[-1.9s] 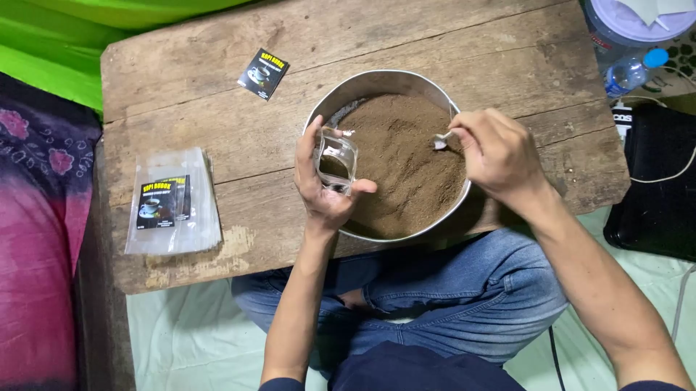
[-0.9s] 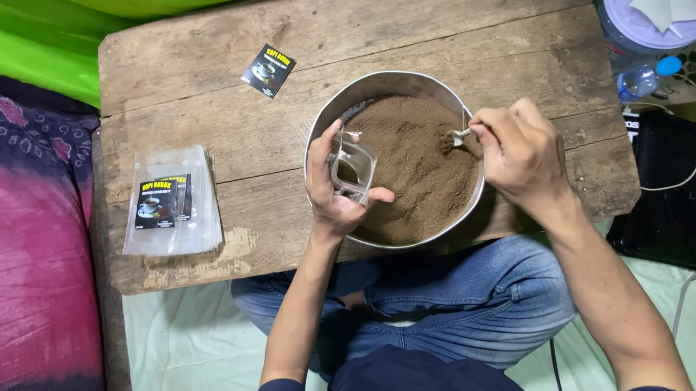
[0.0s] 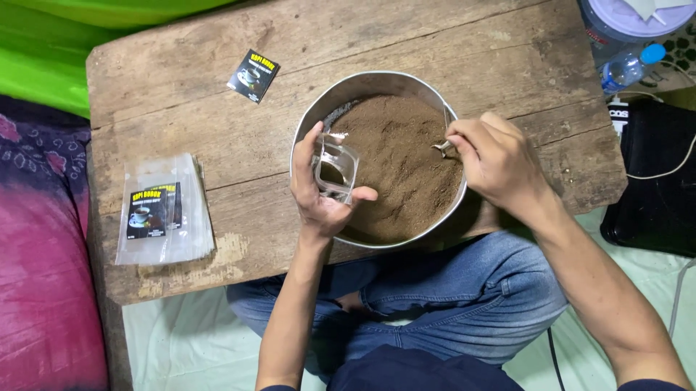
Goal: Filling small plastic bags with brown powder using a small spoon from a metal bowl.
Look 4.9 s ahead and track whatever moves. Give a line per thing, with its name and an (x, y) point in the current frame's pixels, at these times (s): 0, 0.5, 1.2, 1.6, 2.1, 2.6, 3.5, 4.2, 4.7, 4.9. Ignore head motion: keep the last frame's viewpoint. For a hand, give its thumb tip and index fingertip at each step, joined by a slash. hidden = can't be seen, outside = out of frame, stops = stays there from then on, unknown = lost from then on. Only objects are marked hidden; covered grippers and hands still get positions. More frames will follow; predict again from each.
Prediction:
small metal spoon: (445, 147) (421, 152) (404, 174) (430, 153) (413, 183) (423, 165) (405, 160) (469, 118) (464, 117) (464, 110)
left hand: (384, 201)/(320, 125) (386, 202)/(323, 127) (388, 201)/(326, 126) (389, 200)/(328, 124) (387, 198)/(327, 123) (388, 200)/(326, 123) (388, 197)/(329, 126) (389, 195)/(329, 125) (390, 194)/(330, 125) (393, 194)/(335, 128)
right hand: (452, 134)/(449, 130) (432, 145)/(426, 138) (414, 159)/(408, 155) (443, 134)/(440, 128) (423, 163)/(417, 160) (439, 147)/(432, 146) (417, 139)/(412, 137) (496, 102)/(489, 98) (491, 100)/(484, 97) (501, 93)/(497, 84)

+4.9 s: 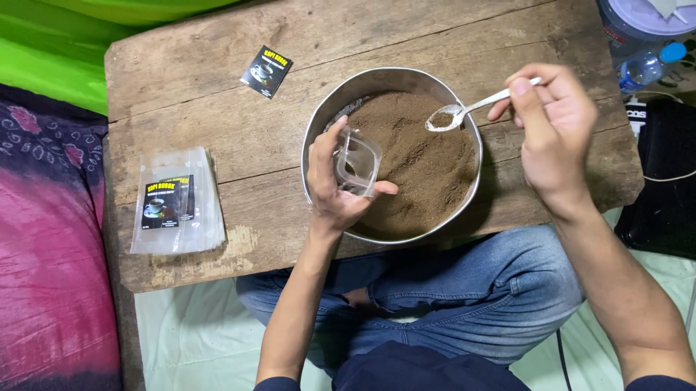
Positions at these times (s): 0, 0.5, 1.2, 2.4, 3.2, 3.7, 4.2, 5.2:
clear plastic zip pouch: (357, 164) (357, 166) (356, 159) (354, 161) (356, 161) (357, 163) (366, 161) (366, 149)
small metal spoon: (474, 106) (390, 150) (466, 128) (489, 115) (486, 114) (483, 110) (399, 146) (415, 160)
left hand: (400, 190)/(343, 122) (405, 192)/(343, 117) (405, 190)/(342, 116) (402, 189)/(339, 118) (401, 188)/(343, 119) (402, 186)/(343, 119) (414, 188)/(354, 115) (377, 176)/(388, 68)
right hand: (512, 88)/(509, 80) (420, 151)/(414, 144) (482, 109)/(478, 112) (517, 89)/(510, 91) (514, 98)/(509, 93) (518, 89)/(514, 86) (427, 137)/(423, 138) (404, 190)/(405, 115)

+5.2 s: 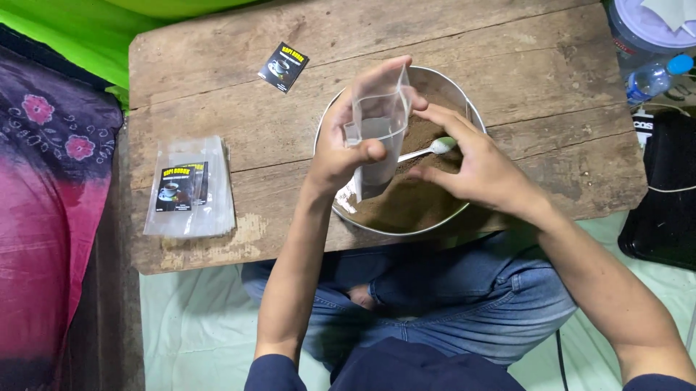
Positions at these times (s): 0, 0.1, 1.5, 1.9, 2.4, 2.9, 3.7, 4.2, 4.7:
clear plastic zip pouch: (380, 133) (380, 135) (339, 149) (343, 149) (345, 150) (354, 153) (425, 131) (402, 125) (417, 174)
small metal spoon: (424, 152) (424, 152) (413, 141) (458, 132) (456, 139) hidden hidden (467, 124) (467, 124)
left hand: (390, 155)/(404, 61) (386, 159)/(408, 63) (350, 184)/(345, 93) (353, 183)/(350, 82) (356, 183)/(353, 86) (343, 176)/(362, 84) (418, 207)/(422, 92) (401, 185)/(392, 146) (397, 189)/(394, 150)
right hand: (412, 179)/(416, 110) (415, 184)/(413, 118) (421, 145)/(418, 136) (462, 124)/(454, 104) (470, 135)/(455, 125) (428, 162)/(429, 140) (405, 187)/(408, 148) (406, 181)/(405, 135) (414, 176)/(402, 151)

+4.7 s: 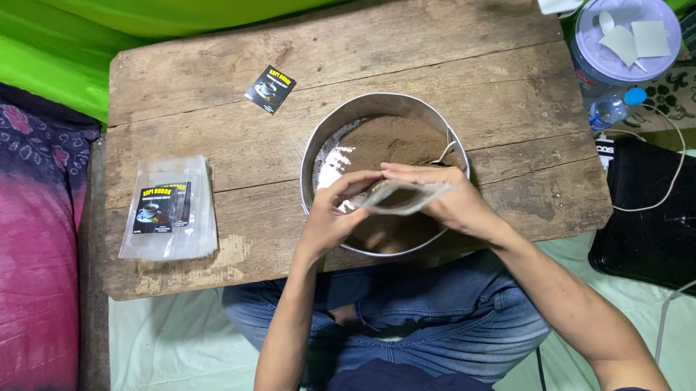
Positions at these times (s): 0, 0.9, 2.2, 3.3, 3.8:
clear plastic zip pouch: (400, 197) (368, 186) (359, 156) (374, 149) (374, 151)
left hand: (380, 211)/(378, 173) (375, 202)/(370, 182) (391, 208)/(374, 187) (386, 207)/(376, 195) (384, 208)/(378, 201)
right hand: (398, 198)/(386, 174) (385, 206)/(388, 148) (396, 199)/(392, 166) (383, 211)/(395, 191) (391, 205)/(387, 183)

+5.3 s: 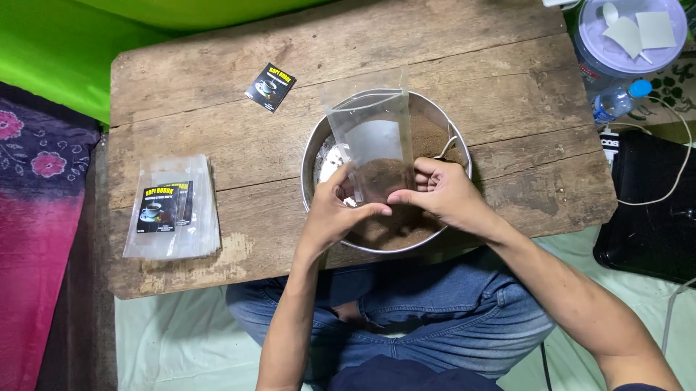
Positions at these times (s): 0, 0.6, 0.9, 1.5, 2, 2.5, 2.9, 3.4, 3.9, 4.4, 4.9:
clear plastic zip pouch: (373, 143) (374, 144) (372, 144) (372, 159) (375, 153) (368, 150) (374, 148) (370, 155) (374, 157) (376, 144) (378, 146)
left hand: (391, 212)/(374, 161) (382, 202)/(371, 163) (381, 203)/(373, 183) (382, 203)/(374, 188) (372, 199)/(373, 190) (379, 193)/(372, 182) (388, 205)/(369, 193) (379, 192)/(367, 189) (374, 191)/(364, 204) (363, 179)/(367, 174) (360, 175)/(361, 175)
right hand: (393, 200)/(395, 176) (392, 197)/(398, 178) (388, 204)/(388, 180) (393, 203)/(389, 189) (386, 201)/(383, 183) (397, 191)/(394, 178) (393, 192)/(393, 179) (391, 195)/(387, 177) (396, 188)/(389, 175) (417, 154)/(408, 150) (405, 168)/(403, 166)

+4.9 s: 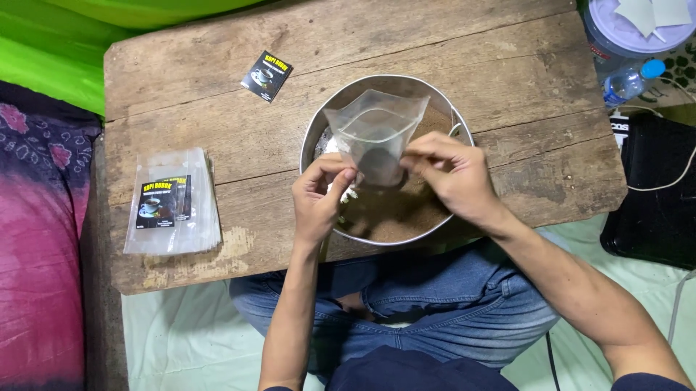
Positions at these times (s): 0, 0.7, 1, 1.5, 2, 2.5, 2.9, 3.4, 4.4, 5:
clear plastic zip pouch: (376, 137) (398, 158) (392, 132) (404, 136) (390, 135) (382, 132) (371, 137) (360, 136) (351, 113) (357, 118)
left hand: (358, 168)/(359, 168) (364, 169)/(363, 167) (361, 163)/(361, 161) (369, 157)/(371, 156) (357, 154)/(359, 154) (355, 157)/(357, 158) (355, 162)/(357, 161) (353, 160)/(355, 159) (364, 168)/(360, 165) (362, 162)/(358, 161)
right hand: (405, 160)/(402, 157) (407, 157)/(411, 148) (416, 151)/(425, 144) (412, 150)/(419, 145) (417, 146)/(417, 144) (413, 140)/(416, 137) (418, 135)/(418, 124) (410, 150)/(403, 144) (409, 147)/(412, 143) (405, 153)/(407, 147)

